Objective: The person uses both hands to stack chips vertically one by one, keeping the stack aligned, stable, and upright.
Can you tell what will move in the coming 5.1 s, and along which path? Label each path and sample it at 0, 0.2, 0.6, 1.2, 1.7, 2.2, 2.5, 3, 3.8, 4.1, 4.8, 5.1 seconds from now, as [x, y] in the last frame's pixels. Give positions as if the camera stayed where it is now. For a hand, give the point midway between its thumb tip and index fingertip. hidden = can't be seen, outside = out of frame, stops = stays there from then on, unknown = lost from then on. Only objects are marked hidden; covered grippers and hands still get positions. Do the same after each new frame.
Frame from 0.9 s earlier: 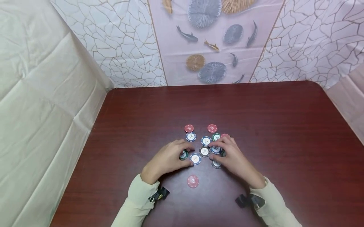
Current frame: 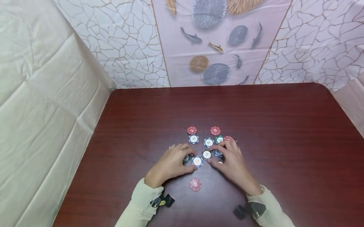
blue and white poker chip: [197, 161] [197, 161] [197, 161] [198, 153] [199, 153] [203, 153] [205, 154] stops
left hand: [201, 160] [200, 160] [199, 160] [201, 154] [202, 152] [206, 153] [207, 154] [209, 154] [206, 153] [198, 149] [188, 154] [189, 156]

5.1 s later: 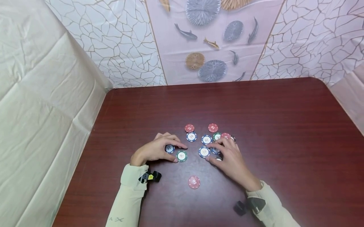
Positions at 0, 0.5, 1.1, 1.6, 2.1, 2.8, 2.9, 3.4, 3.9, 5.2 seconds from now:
green and white poker chip: [181, 156] [180, 155] [181, 154] [183, 153] [189, 149] [198, 150] [199, 151] [201, 150] [202, 151] [205, 151]
left hand: [186, 154] [186, 155] [186, 152] [187, 153] [194, 149] [202, 151] [203, 151] [205, 150] [207, 151] [208, 151]

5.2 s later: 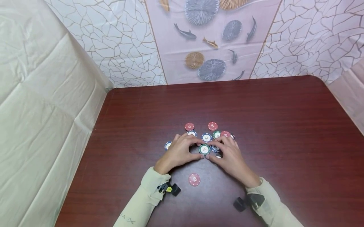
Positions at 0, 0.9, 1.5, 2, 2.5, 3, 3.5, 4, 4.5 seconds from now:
red poker chip: [189, 127] [189, 127] [189, 127] [190, 128] [189, 129] [189, 130] [187, 133] [190, 138] [194, 143]
left hand: [208, 149] [191, 130] [192, 126] [193, 126] [191, 129] [193, 130] [192, 134] [194, 139] [198, 144]

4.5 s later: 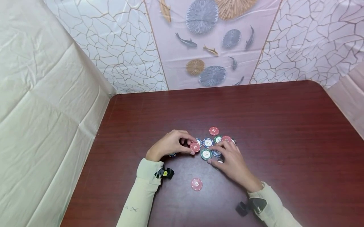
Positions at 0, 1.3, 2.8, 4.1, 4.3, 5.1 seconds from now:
red poker chip: [195, 147] [206, 154] stops
blue and white poker chip: [198, 142] hidden [197, 143] [197, 144] [197, 145] [200, 150]
left hand: [199, 148] [209, 154] [201, 141] [202, 145] [202, 146] [204, 151]

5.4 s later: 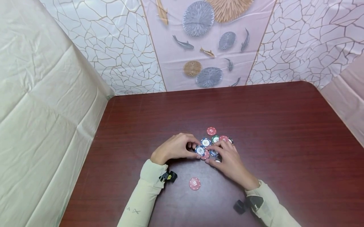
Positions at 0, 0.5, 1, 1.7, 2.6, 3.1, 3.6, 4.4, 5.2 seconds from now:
left hand: [204, 152] [206, 154] [207, 154] [208, 154] [207, 141] [209, 139] [209, 140] [207, 141] [203, 144]

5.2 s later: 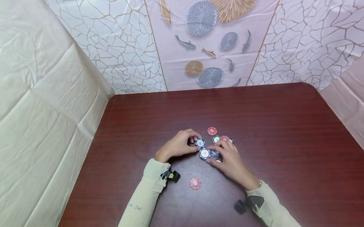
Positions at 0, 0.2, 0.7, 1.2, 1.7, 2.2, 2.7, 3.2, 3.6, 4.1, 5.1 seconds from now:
blue and white poker chip: [200, 143] [200, 143] [202, 148] [203, 151] [202, 151] [204, 153] stops
left hand: [204, 144] [204, 144] [205, 149] [206, 153] [206, 153] [207, 154] [208, 154] [209, 154] [209, 154] [210, 153] [178, 144]

